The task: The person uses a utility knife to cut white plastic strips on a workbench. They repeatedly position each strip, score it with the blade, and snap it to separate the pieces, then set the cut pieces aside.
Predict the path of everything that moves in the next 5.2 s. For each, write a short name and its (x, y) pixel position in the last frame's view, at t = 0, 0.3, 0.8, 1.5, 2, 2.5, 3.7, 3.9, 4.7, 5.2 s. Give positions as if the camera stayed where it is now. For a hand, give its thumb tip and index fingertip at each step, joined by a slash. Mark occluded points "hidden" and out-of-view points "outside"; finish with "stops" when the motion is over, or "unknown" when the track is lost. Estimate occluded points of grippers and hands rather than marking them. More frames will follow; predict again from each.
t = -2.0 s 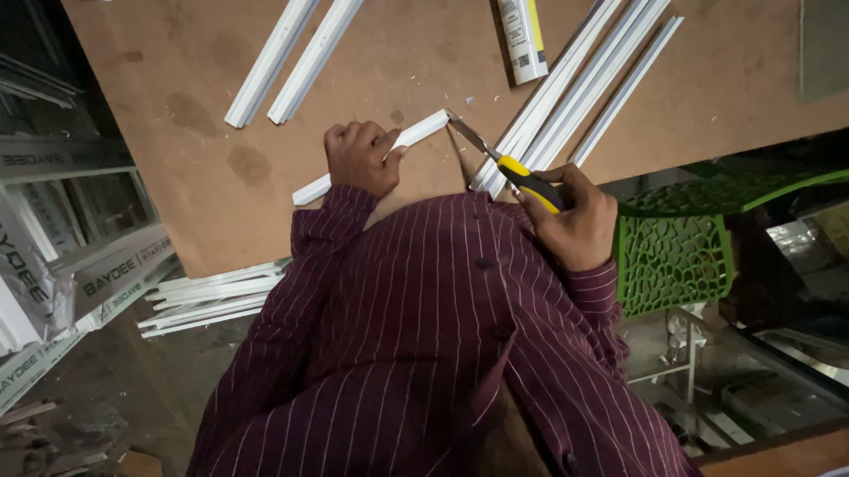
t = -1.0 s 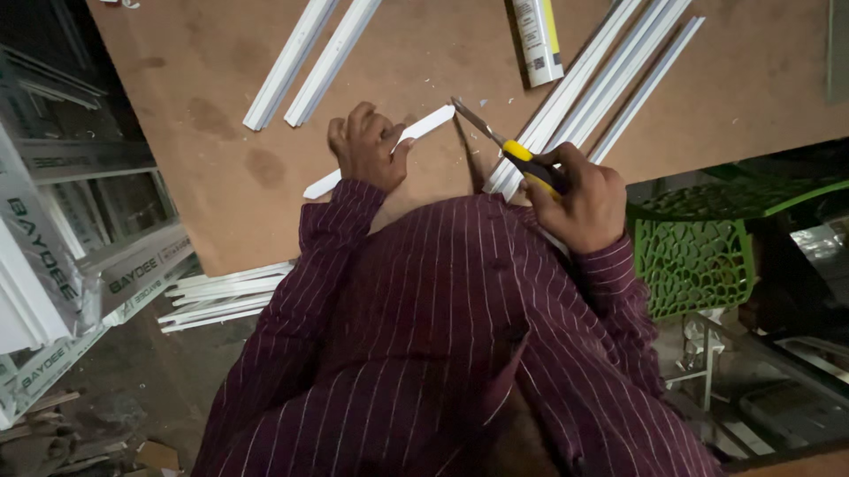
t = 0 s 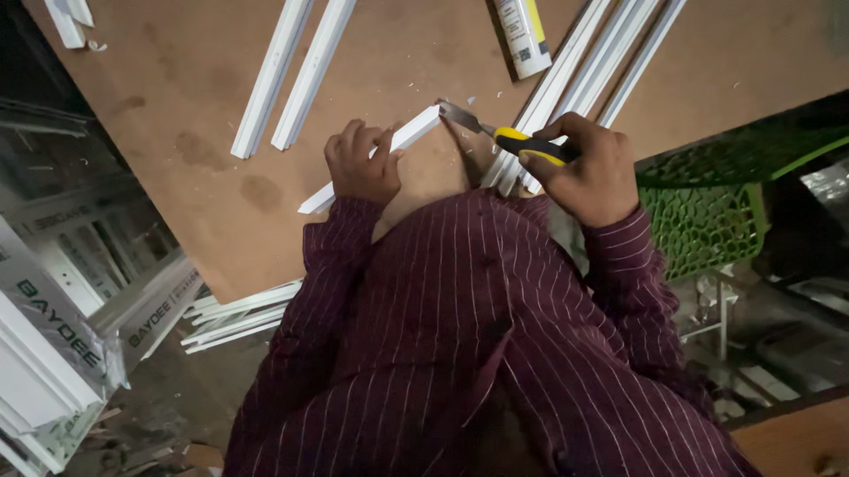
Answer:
chisel with yellow and black handle: (508, 138) (512, 138) (494, 125) (452, 116) (439, 102) (424, 85) (512, 142) (591, 130) (630, 137) (625, 139)
short white plastic strip: (371, 158) (375, 159) (371, 156) (357, 151) (365, 155) (363, 150) (362, 159) (362, 154) (343, 77) (333, 46)
short white plastic strip: (314, 70) (314, 70) (314, 70) (314, 70) (314, 70) (314, 70) (314, 70) (314, 70) (338, 44) (317, 42)
left hand: (397, 151)/(394, 129) (399, 153)/(396, 130) (397, 149)/(392, 129) (381, 130)/(377, 116) (384, 138)/(382, 123) (384, 128)/(380, 123) (389, 154)/(383, 127) (389, 150)/(381, 127) (362, 83)/(346, 64) (350, 59)/outside
right hand: (528, 157)/(546, 138) (525, 154)/(543, 141) (502, 137)/(523, 123) (464, 141)/(485, 129) (446, 123)/(467, 108) (432, 107)/(449, 90) (538, 169)/(549, 154) (612, 169)/(625, 156) (649, 177)/(674, 166) (643, 177)/(674, 174)

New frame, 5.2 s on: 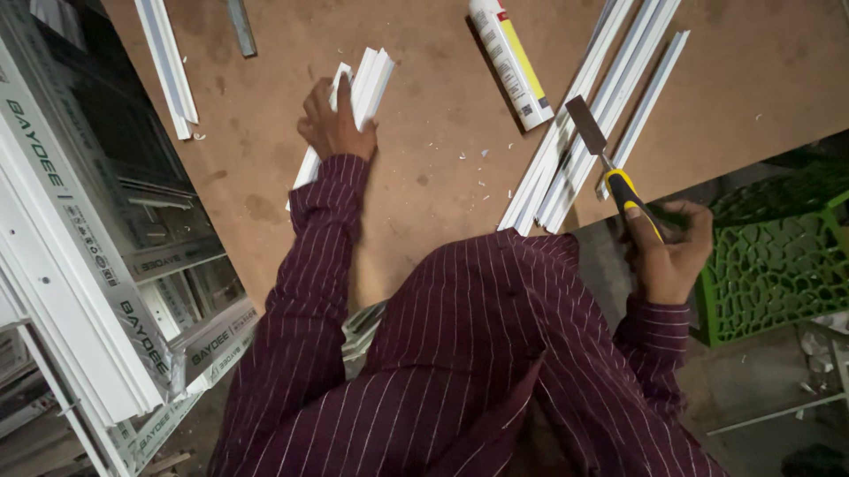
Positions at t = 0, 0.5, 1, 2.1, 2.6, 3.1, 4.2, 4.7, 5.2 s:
chisel with yellow and black handle: (614, 176) (655, 156) (705, 172) (832, 224) outside (845, 196) (702, 161) (700, 160) (679, 166)
short white plastic strip: (357, 117) (355, 119) (352, 109) (376, 126) stops
short white plastic strip: (645, 114) (645, 114) (645, 114) (616, 128) (613, 138) (520, 74) (400, 62) (367, 59) (368, 85)
short white plastic strip: (346, 115) (341, 115) (339, 103) (359, 126) stops
left hand: (372, 126)/(344, 80) (354, 151)/(318, 123) (350, 146)/(319, 120) (629, 168)/(627, 120) (619, 167)/(602, 147) (530, 100)/(532, 99) (375, 54)/(395, 66) (374, 52)/(380, 57) (367, 70)/(365, 73)
right hand: (635, 211)/(668, 206) (675, 202)/(705, 200) (720, 220)/(733, 221) (762, 269)/(801, 248) (800, 257)/outside (781, 243)/(815, 215) (663, 229)/(684, 191) (667, 227)/(693, 182) (649, 231)/(679, 192)

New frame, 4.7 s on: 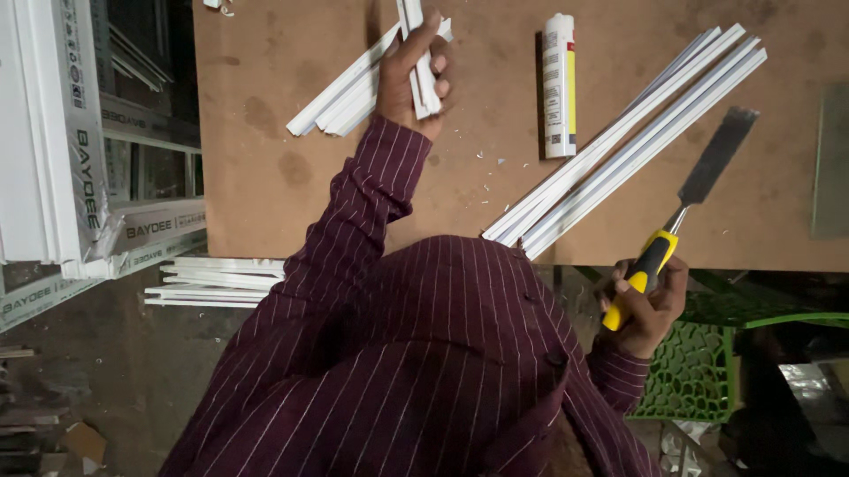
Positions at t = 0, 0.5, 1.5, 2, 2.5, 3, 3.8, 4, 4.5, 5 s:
chisel with yellow and black handle: (667, 233) (649, 232) (574, 236) (564, 241) (560, 242) (557, 243) (544, 229) (541, 225) (542, 216) (543, 207)
short white plastic strip: (413, 29) (409, 49) (389, 133) (411, 147) (418, 168) (421, 172) (420, 166) (422, 165) (429, 163) (431, 148)
left hand: (431, 19)/(432, 28) (427, 26)/(422, 30) (410, 107)/(421, 141) (440, 138)/(435, 158) (452, 162)/(429, 186) (439, 182)/(442, 161) (448, 165)/(449, 134) stops
right hand: (622, 282)/(655, 251) (606, 280)/(641, 255) (572, 285)/(588, 247) (566, 288)/(580, 245) (561, 284)/(574, 247) (559, 277)/(569, 243) (553, 256)/(561, 232) (550, 253)/(557, 228) (551, 242)/(556, 220) (558, 238)/(556, 218)

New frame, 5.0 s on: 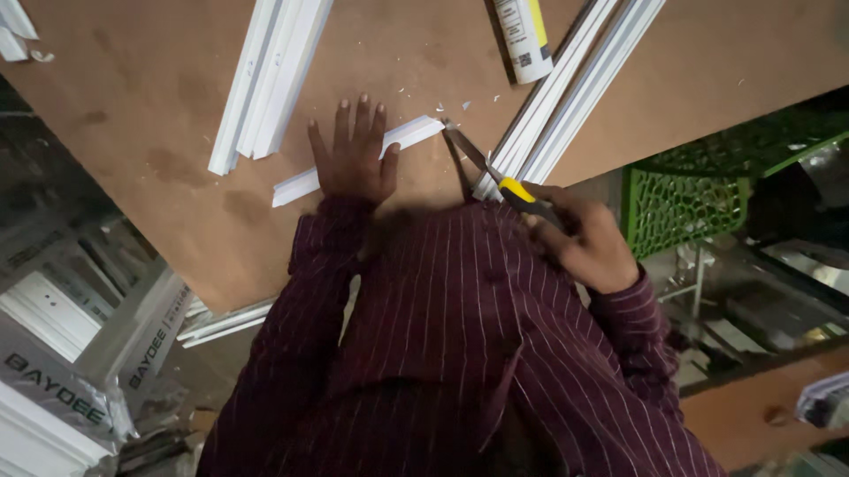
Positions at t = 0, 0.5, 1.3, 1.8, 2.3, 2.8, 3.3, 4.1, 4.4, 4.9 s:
chisel with yellow and black handle: (509, 187) (507, 177) (488, 166) (461, 148) (487, 164) (497, 160) (498, 165) stops
right hand: (535, 223)/(528, 194) (535, 211)/(527, 180) (504, 202)/(510, 171) (475, 179)/(478, 142) (506, 196)/(509, 161) (514, 198)/(521, 164) (522, 203)/(523, 172) (522, 199)/(522, 169) (526, 199)/(529, 165) (525, 203)/(529, 178)

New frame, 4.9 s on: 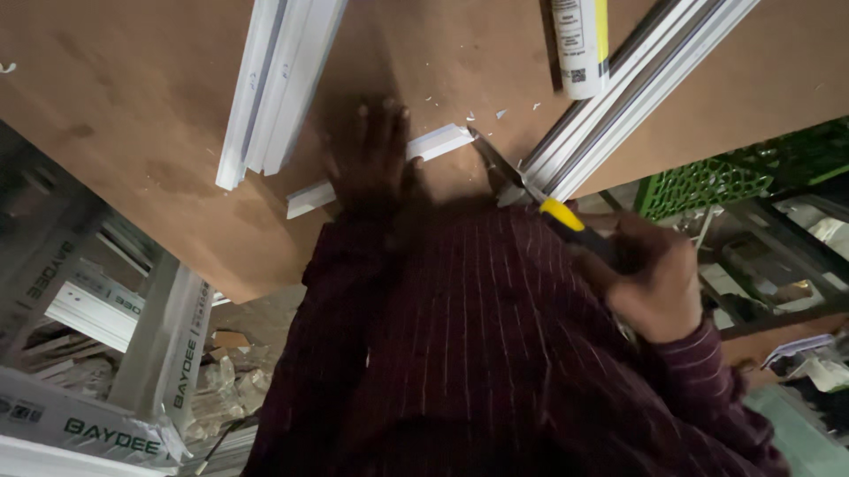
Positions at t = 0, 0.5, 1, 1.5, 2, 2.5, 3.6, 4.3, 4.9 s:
chisel with yellow and black handle: (550, 208) (526, 205) (485, 189) (496, 176) (551, 184) (541, 186) (493, 184) (521, 206) (568, 218)
short white plastic strip: (379, 171) (374, 171) (359, 166) (354, 168) (369, 168) (369, 165) (359, 164) (363, 167) (369, 167)
left hand: (417, 154)/(400, 111) (412, 157)/(398, 112) (399, 150)/(386, 106) (392, 151)/(383, 108) (406, 153)/(391, 106) (407, 149)/(391, 105) stops
right hand: (580, 252)/(586, 221) (550, 247)/(561, 219) (499, 235)/(502, 223) (527, 211)/(532, 187) (578, 228)/(588, 191) (585, 236)/(574, 188) (507, 239)/(511, 198) (533, 239)/(542, 203) (593, 257)/(607, 228)

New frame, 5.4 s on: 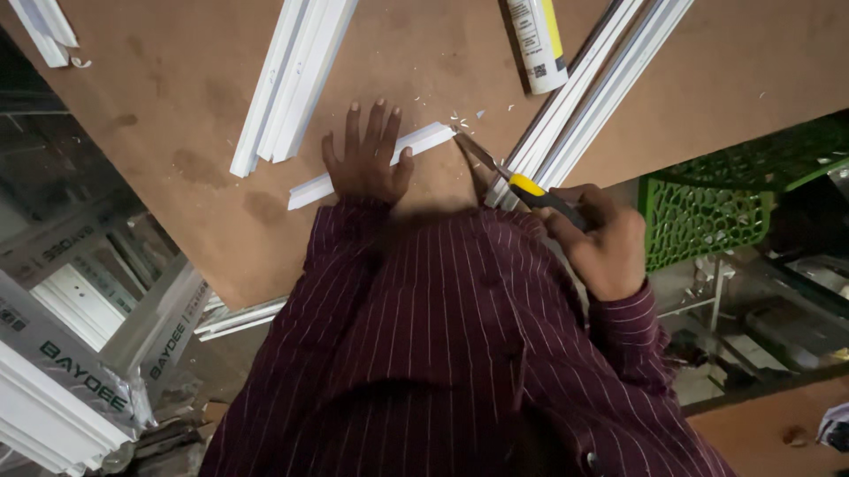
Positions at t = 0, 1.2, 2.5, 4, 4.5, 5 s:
chisel with yellow and black handle: (519, 183) (564, 196) (538, 215) (525, 209) (527, 211) (535, 214)
short white plastic strip: (370, 166) (359, 154) (365, 138) (355, 149) (364, 150) (368, 150)
left hand: (404, 144)/(392, 107) (384, 157)/(378, 130) (357, 117)/(316, 106) (375, 166)/(361, 138) (393, 158)/(390, 139) (396, 153)/(397, 126)
right hand: (547, 212)/(562, 212) (596, 230)/(600, 212) (568, 244)/(576, 224) (550, 236)/(564, 216) stops

